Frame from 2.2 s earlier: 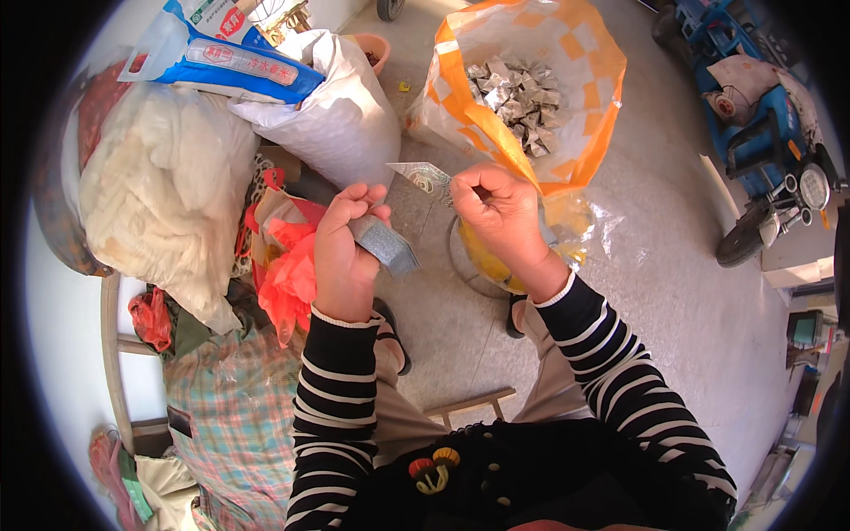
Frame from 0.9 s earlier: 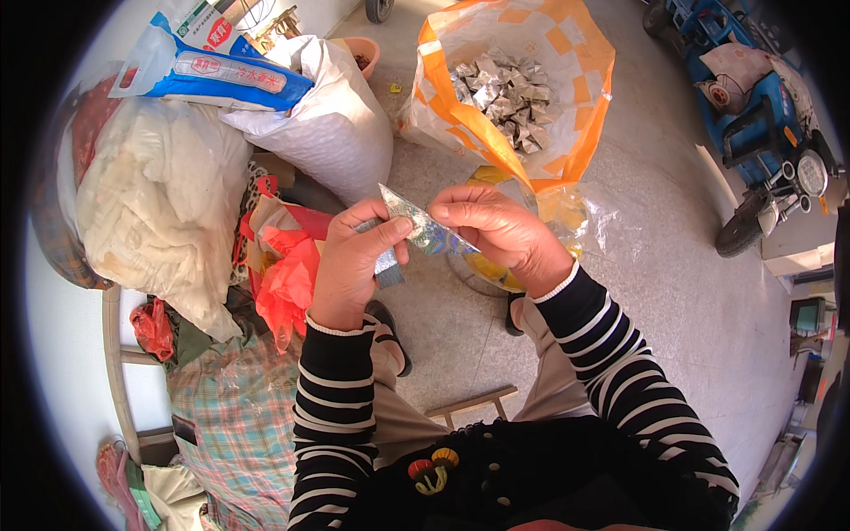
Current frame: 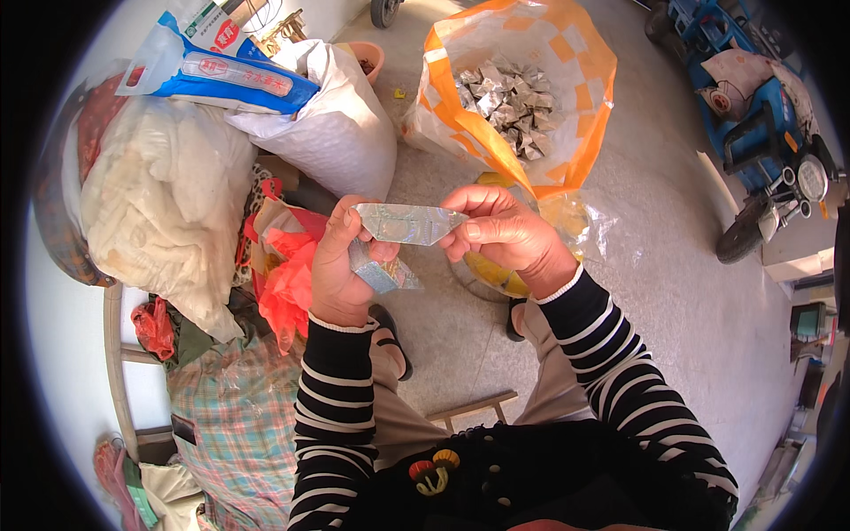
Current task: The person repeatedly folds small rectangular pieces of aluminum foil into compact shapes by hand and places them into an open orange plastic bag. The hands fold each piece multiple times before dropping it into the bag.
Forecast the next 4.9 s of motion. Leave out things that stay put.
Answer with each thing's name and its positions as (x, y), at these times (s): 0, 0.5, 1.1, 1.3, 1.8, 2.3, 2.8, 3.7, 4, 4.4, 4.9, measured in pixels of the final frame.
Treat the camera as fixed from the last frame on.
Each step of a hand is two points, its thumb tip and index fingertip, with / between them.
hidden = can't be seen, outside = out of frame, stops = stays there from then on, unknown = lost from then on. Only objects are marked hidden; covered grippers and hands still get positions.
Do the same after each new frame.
stack of flat silver foil pieces: (382, 272) (392, 275) (383, 267) (381, 255) (379, 255) (409, 263) (403, 267) (392, 260) (390, 256) (390, 259) (376, 258)
silver foil piece: (410, 223) (414, 217) (421, 219) (405, 195) (399, 202) (410, 189) (445, 184) hidden hidden hidden hidden
silver foil piece: hidden hidden hidden hidden hidden hidden hidden hidden (404, 238) (405, 247) (409, 191)
left hand: (349, 213)/(362, 219) (362, 209)/(378, 227) (365, 210)/(391, 208) (367, 193)/(393, 190) (375, 193)/(380, 188) (425, 220)/(422, 226) (411, 223)/(415, 212) (372, 213)/(374, 190) (369, 212)/(370, 188) (369, 217)/(376, 188) (369, 206)/(380, 200)
right hand: (466, 217)/(442, 217) (454, 211)/(453, 223) (459, 222)/(459, 216) (445, 227)/(453, 227) (436, 215)/(442, 214) (438, 201)/(443, 208) (469, 193)/(475, 194) (419, 260)/(415, 250) (423, 245)/(419, 243) (424, 249)/(424, 250) (436, 213)/(446, 216)

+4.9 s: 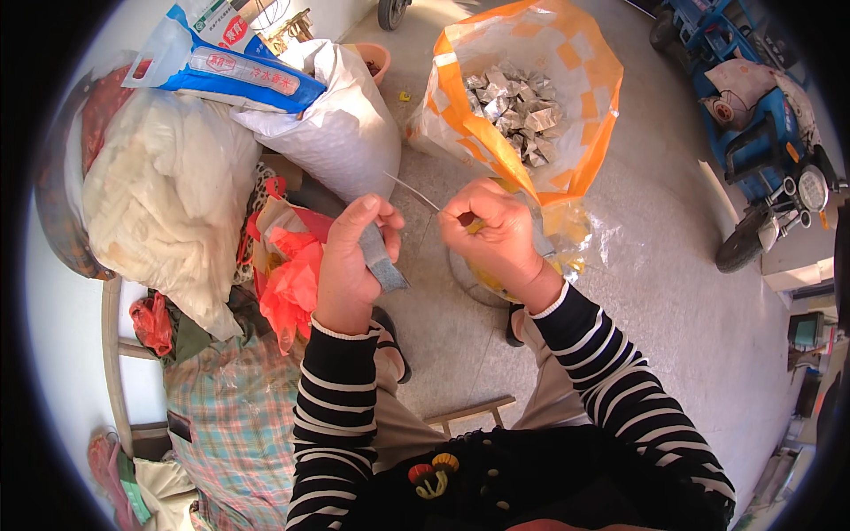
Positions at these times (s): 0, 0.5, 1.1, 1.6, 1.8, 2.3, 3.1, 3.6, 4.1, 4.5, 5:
stack of flat silver foil pieces: (381, 260) (394, 274) (392, 274) (386, 274) (388, 273) (397, 276) (401, 258) (382, 258) (393, 272) stops
silver foil piece: (416, 194) (435, 233) (435, 240) (414, 231) (409, 226) (416, 217) hidden hidden hidden hidden hidden
silver foil piece: hidden hidden hidden hidden hidden hidden hidden (422, 187) (429, 229) (436, 236) (435, 237)
left hand: (376, 208)/(386, 202) (417, 228)/(417, 227) (413, 228)/(418, 222) (352, 216)/(374, 220) (344, 214)/(362, 230) (360, 209)/(378, 221) (381, 215)/(384, 195) (366, 203)/(374, 194) (412, 224)/(414, 222) (419, 229)/(421, 228) (410, 222)/(418, 216)
right hand: (442, 216)/(452, 220) (443, 208)/(439, 215) (452, 243)/(445, 234) (475, 218)/(447, 224) (461, 222)/(444, 224) (459, 207)/(452, 219) (464, 195)/(471, 175) (445, 210)/(453, 211) (444, 210)/(440, 215) (448, 217)/(438, 224) (453, 238)/(445, 236)

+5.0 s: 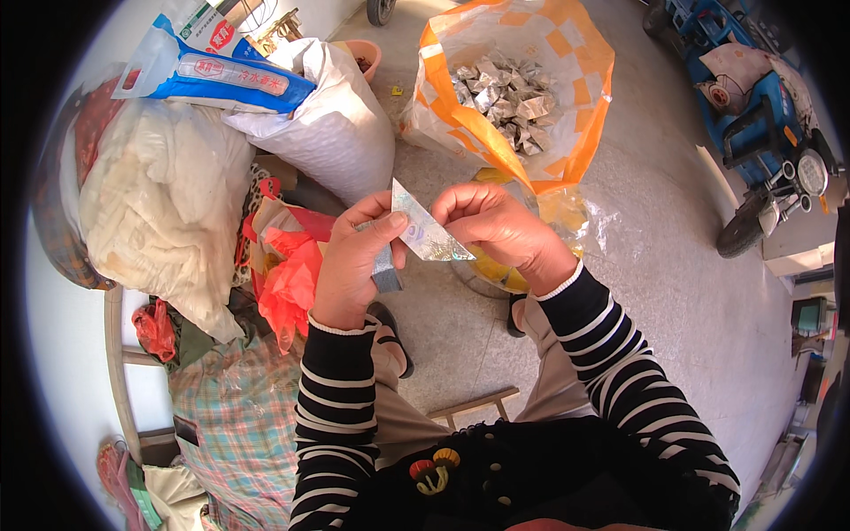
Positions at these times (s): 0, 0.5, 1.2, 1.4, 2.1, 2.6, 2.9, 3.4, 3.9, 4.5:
stack of flat silver foil pieces: (384, 269) (380, 271) (385, 274) (371, 254) (388, 253) (386, 255) (387, 251) (385, 255) (384, 264) (387, 267)
silver foil piece: (426, 230) (402, 222) (409, 211) (393, 201) hidden hidden hidden hidden hidden hidden
silver foil piece: hidden hidden hidden hidden hidden hidden hidden (399, 227) (402, 202) (429, 226)
left hand: (400, 216)/(409, 210) (341, 213)/(359, 220) (358, 213)/(373, 221) (346, 194)/(363, 193) (369, 210)/(369, 188) (367, 209)/(368, 189) (366, 210)/(369, 187) (362, 209)/(365, 186) (395, 208)/(398, 207) (404, 219)/(406, 218)
right hand: (445, 231)/(436, 228) (465, 216)/(439, 216) (450, 209)/(444, 209) (439, 234)/(442, 224) (421, 247)/(418, 232) (412, 251)/(403, 246) (417, 247)/(405, 242) (421, 232)/(418, 233) (425, 226)/(432, 217) (438, 204)/(429, 211)

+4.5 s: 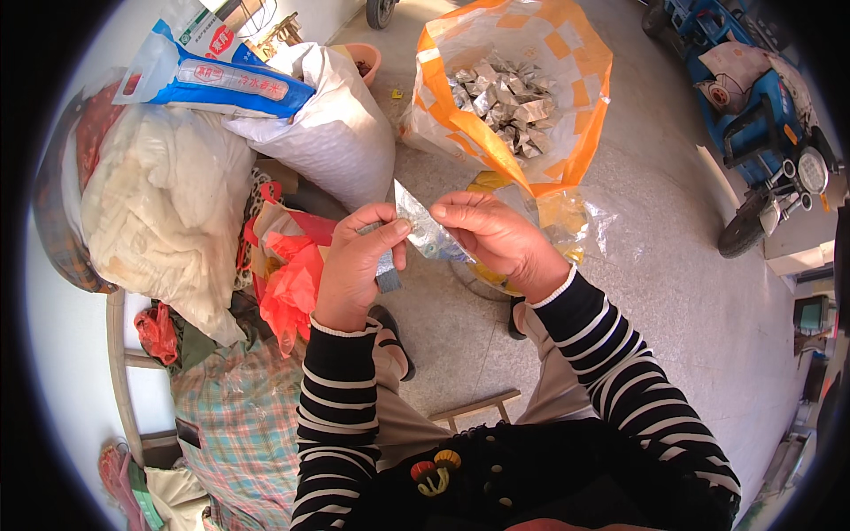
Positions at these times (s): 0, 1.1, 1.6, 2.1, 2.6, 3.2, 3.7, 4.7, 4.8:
stack of flat silver foil pieces: (386, 271) (381, 276) (381, 276) (376, 257) (391, 256) (374, 255) (384, 267) stops
silver foil piece: (428, 230) (399, 220) (404, 211) (406, 188) hidden hidden hidden hidden hidden
silver foil piece: hidden hidden hidden hidden hidden (409, 201) (418, 220) (421, 233) (423, 235)
left hand: (403, 223)/(405, 223) (345, 217)/(357, 228) (357, 212)/(368, 226) (353, 197)/(365, 196) (368, 211)/(370, 193) (348, 207)/(355, 192) (395, 215)/(398, 210) (397, 219)/(405, 213) (396, 219)/(406, 212)
right hand: (436, 208)/(428, 215) (447, 210)/(439, 226) (449, 202)/(441, 223) (445, 226)/(452, 218) (433, 231)/(427, 209) (435, 200)/(435, 203) (434, 208)/(435, 204) (437, 236)/(431, 227) (439, 238)/(432, 230)

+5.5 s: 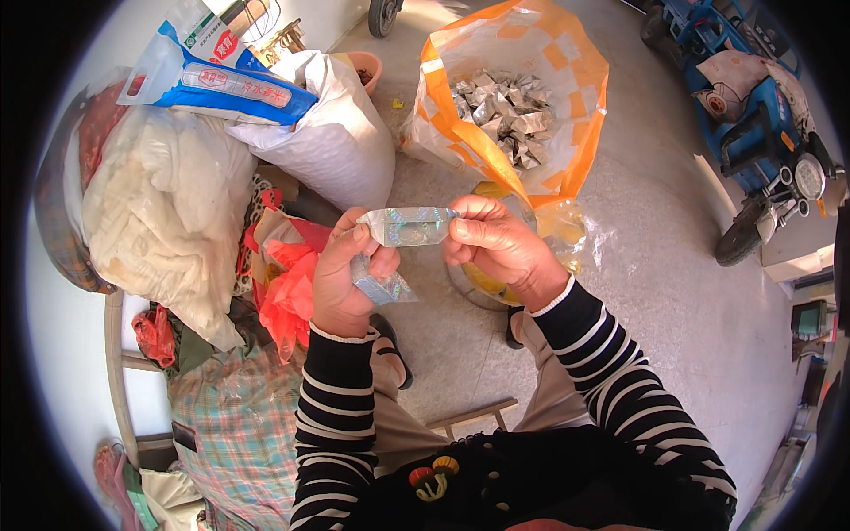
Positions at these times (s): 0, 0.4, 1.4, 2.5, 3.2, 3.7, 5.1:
stack of flat silver foil pieces: (381, 284) (388, 286) (391, 266) (387, 277) (382, 280) (381, 282) (388, 262)
silver foil piece: hidden hidden hidden (417, 226) (425, 252) (403, 231) hidden
left hand: (358, 229)/(366, 225) (365, 224)/(378, 228) (371, 222)/(375, 202) (403, 226)/(403, 223) (388, 228)/(407, 222) (344, 223)/(358, 234) (364, 221)/(369, 199)
right hand: (457, 224)/(448, 227) (451, 221)/(446, 226) (433, 243)/(434, 220) (434, 221)/(433, 213) (444, 248)/(432, 243) (453, 228)/(440, 229) (415, 253)/(413, 250)

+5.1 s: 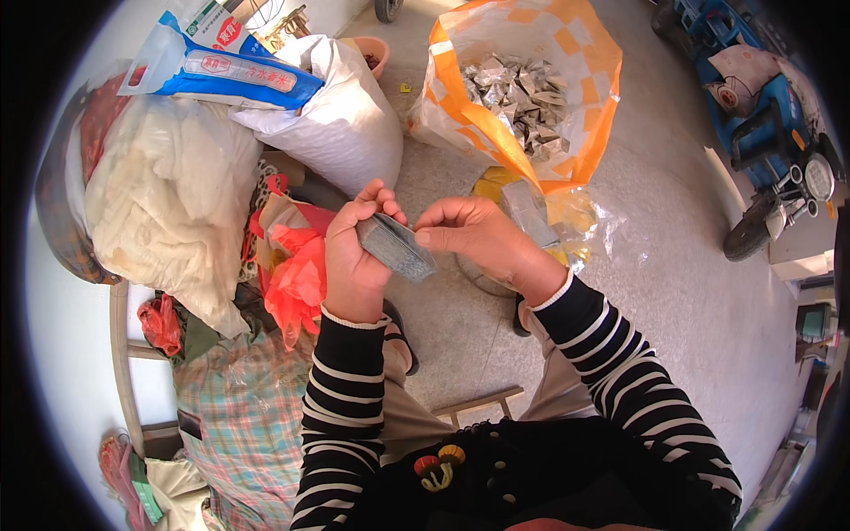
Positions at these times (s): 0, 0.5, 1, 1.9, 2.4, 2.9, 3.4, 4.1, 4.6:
stack of flat silver foil pieces: (396, 247) (396, 261) (395, 265) (389, 282) (385, 267) (399, 268) (391, 254) (397, 250) (384, 250)
silver foil piece: hidden (405, 196) (432, 216) (440, 263) (417, 223) (421, 203) (513, 98) hidden hidden
left hand: (371, 205)/(376, 182) (394, 202)/(401, 201) (415, 213)/(415, 211) (395, 237)/(410, 228) (362, 209)/(372, 220) (368, 201)/(380, 216) (371, 196)/(382, 188) (374, 206)/(376, 184) (376, 198)/(383, 192)
right hand: (423, 238)/(421, 235) (438, 221)/(440, 217) (448, 202)/(439, 208) (446, 249)/(434, 245) (467, 210)/(445, 218) (465, 200)/(457, 208) (519, 143)/(536, 127) (422, 247)/(418, 237) (449, 199)/(454, 196)

